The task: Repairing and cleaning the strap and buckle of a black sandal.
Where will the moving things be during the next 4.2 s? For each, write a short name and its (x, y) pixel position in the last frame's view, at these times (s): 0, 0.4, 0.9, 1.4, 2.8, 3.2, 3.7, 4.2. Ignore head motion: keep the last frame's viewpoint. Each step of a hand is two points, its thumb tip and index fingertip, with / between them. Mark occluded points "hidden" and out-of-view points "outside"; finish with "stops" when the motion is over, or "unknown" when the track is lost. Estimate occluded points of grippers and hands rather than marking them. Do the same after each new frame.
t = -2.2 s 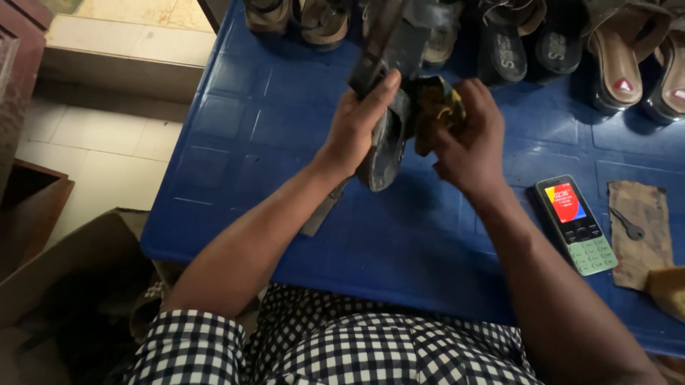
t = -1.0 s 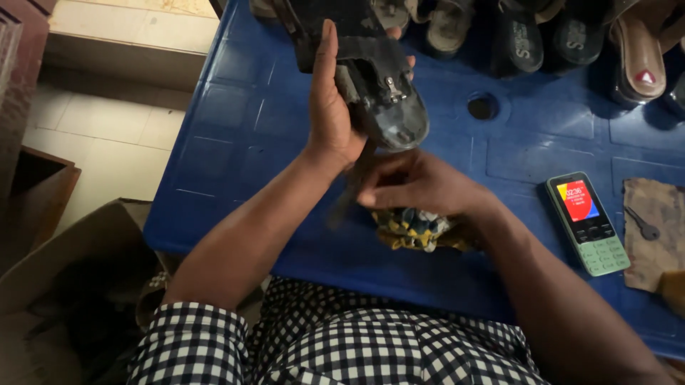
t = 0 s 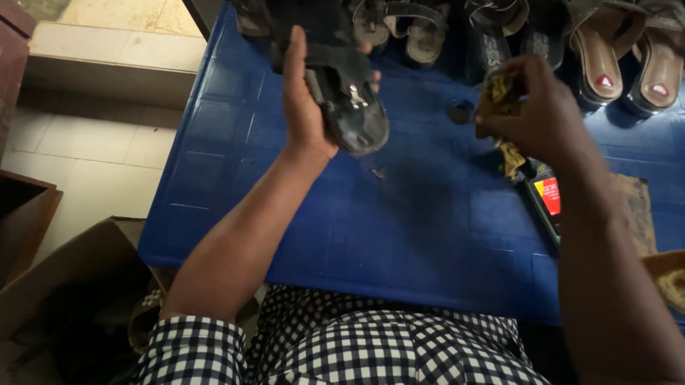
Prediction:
black sandal with buckle strap: (334, 71) (332, 65) (361, 83) (395, 115) (405, 143) stops
yellow and grey patterned cloth: (501, 115) (433, 144) (447, 116) (526, 130) (520, 130) stops
left hand: (293, 39)/(349, 37) (282, 33)/(345, 35) (325, 50)/(380, 58) (401, 94)/(416, 113) (386, 155)/(382, 113) (372, 149)/(382, 93) (394, 111)/(395, 103) (404, 136)/(412, 116)
right hand: (473, 130)/(499, 76) (388, 125)/(386, 122) (434, 118)/(432, 92) (458, 135)/(461, 89) (430, 137)/(445, 94) (354, 235)/(372, 199) (394, 180)/(389, 169) (439, 136)/(430, 125)

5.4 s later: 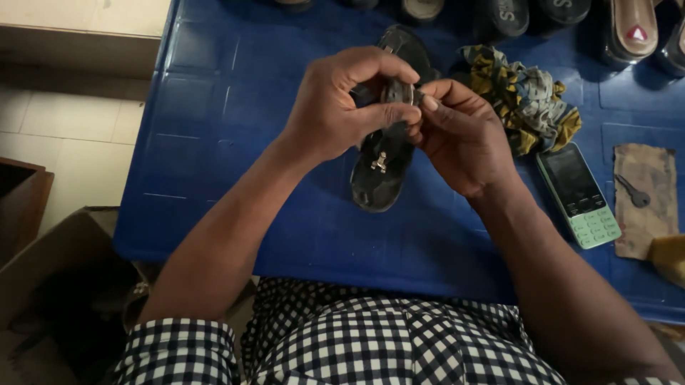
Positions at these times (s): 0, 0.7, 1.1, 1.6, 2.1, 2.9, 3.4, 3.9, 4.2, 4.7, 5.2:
left hand: (417, 113)/(412, 84) (418, 118)/(403, 94) (422, 131)/(392, 98) (410, 118)/(414, 91) (412, 108)/(420, 82) (411, 118)/(426, 84) (407, 102)/(418, 67) (404, 95)/(421, 55) (408, 90)/(411, 48) (409, 107)/(432, 76) (398, 92)/(412, 70)
right hand: (433, 98)/(424, 94) (441, 97)/(438, 94) (411, 126)/(414, 104) (425, 108)/(432, 106) (442, 104)/(435, 103) (432, 100)/(431, 91) (428, 107)/(452, 95) (438, 110)/(451, 84) (432, 117)/(442, 90) (437, 108)/(430, 101) (408, 146)/(419, 126)

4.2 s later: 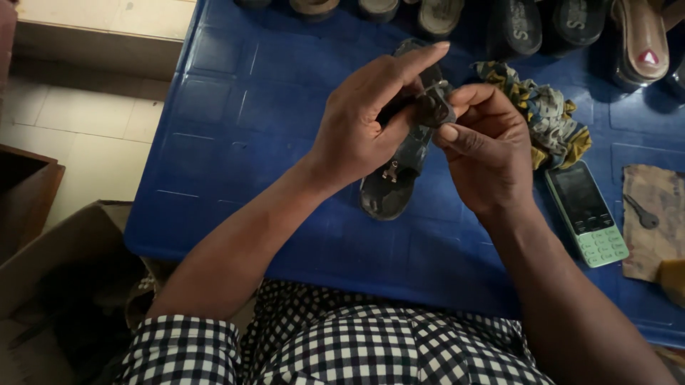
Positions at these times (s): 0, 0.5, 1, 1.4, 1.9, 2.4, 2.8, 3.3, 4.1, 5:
left hand: (426, 98)/(435, 58) (426, 115)/(454, 86) (416, 100)/(434, 79) (418, 104)/(434, 88) (428, 118)/(450, 76) (428, 128)/(448, 95) (431, 125)/(451, 86) (417, 98)/(433, 55) (442, 130)/(462, 93) (424, 130)/(428, 139)
right hand: (448, 126)/(460, 100) (454, 117)/(448, 110) (424, 153)/(436, 134) (422, 163)/(441, 137) (484, 90)/(485, 89) (489, 91)/(489, 83) (495, 89)/(487, 88) (439, 147)/(445, 125) (459, 112)/(460, 116) (465, 111)/(455, 114)

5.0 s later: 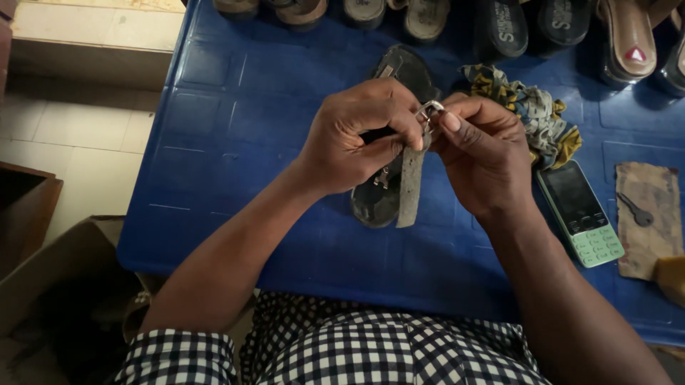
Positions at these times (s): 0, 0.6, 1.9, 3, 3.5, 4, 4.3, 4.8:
left hand: (413, 136)/(416, 146) (403, 115)/(405, 122) (385, 91)/(387, 101) (384, 84)/(379, 58) (392, 100)/(395, 69) (391, 103)/(385, 77) (384, 105)/(397, 94) (373, 101)/(388, 83)
right hand: (453, 117)/(443, 119) (415, 158)/(413, 151) (406, 162)/(398, 170) (432, 121)/(420, 107) (407, 116)/(424, 114) (397, 129)/(403, 99) (380, 166)/(400, 99) (382, 188)/(390, 89)

